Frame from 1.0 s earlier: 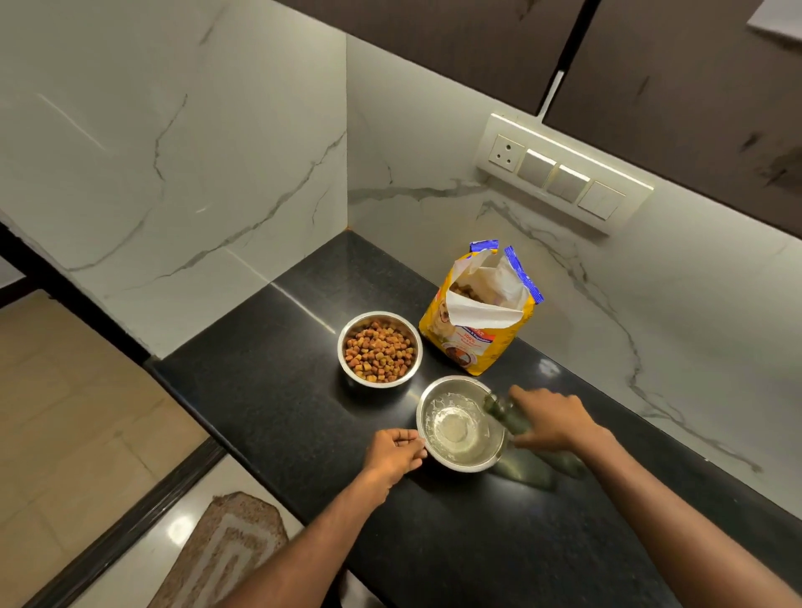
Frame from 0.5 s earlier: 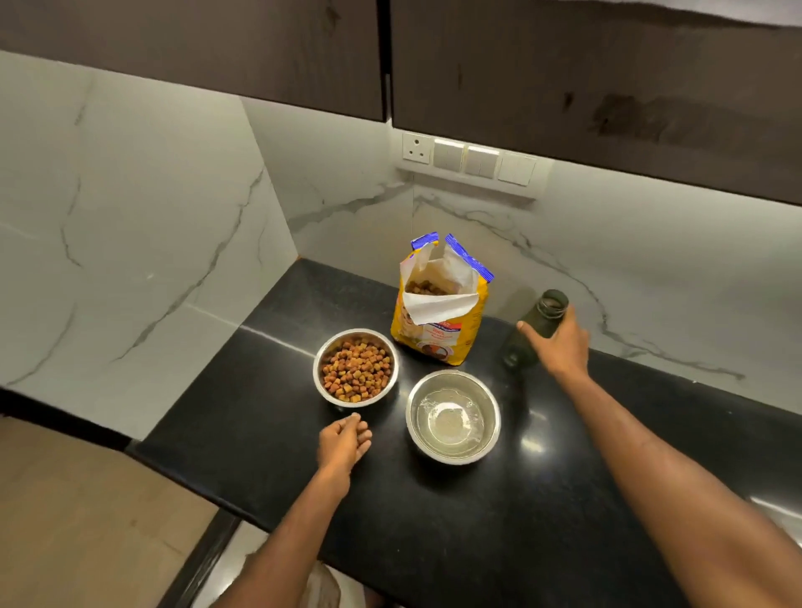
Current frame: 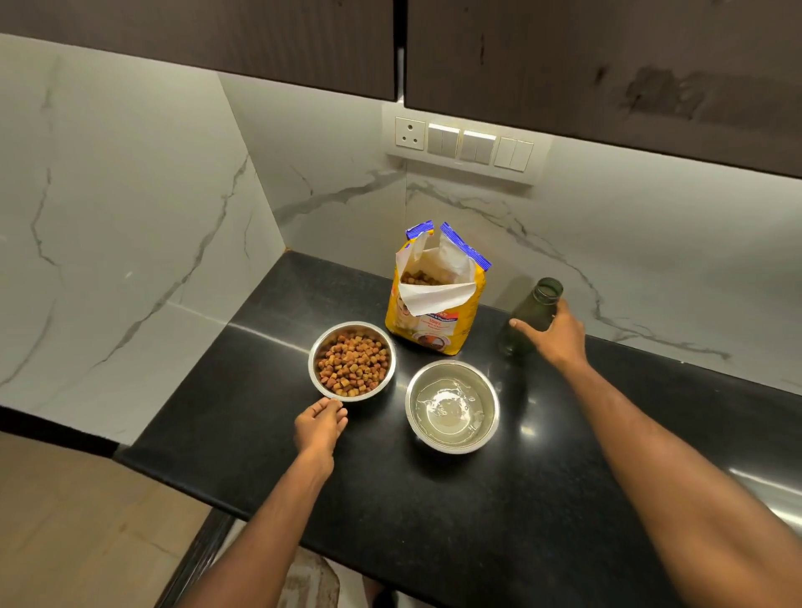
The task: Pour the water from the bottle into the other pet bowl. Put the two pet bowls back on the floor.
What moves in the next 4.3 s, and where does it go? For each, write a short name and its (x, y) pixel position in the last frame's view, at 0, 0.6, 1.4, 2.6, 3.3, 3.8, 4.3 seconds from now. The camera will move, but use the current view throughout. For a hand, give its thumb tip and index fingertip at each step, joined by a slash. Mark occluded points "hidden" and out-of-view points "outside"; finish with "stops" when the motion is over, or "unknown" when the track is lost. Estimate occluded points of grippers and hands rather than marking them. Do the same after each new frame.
steel pet bowl with kibble: (352, 362) (349, 363) (270, 446) outside outside outside outside
steel pet water bowl: (451, 406) (451, 408) (394, 414) outside outside outside (53, 487)
left hand: (335, 403)/(330, 402) (331, 394)/(330, 397) (254, 491)/(263, 488) outside outside outside outside
right hand: (512, 326)/(547, 305) (491, 397)/(488, 415) (426, 409)/(417, 419) outside outside (0, 486)/(6, 484) (63, 484)/(68, 484)

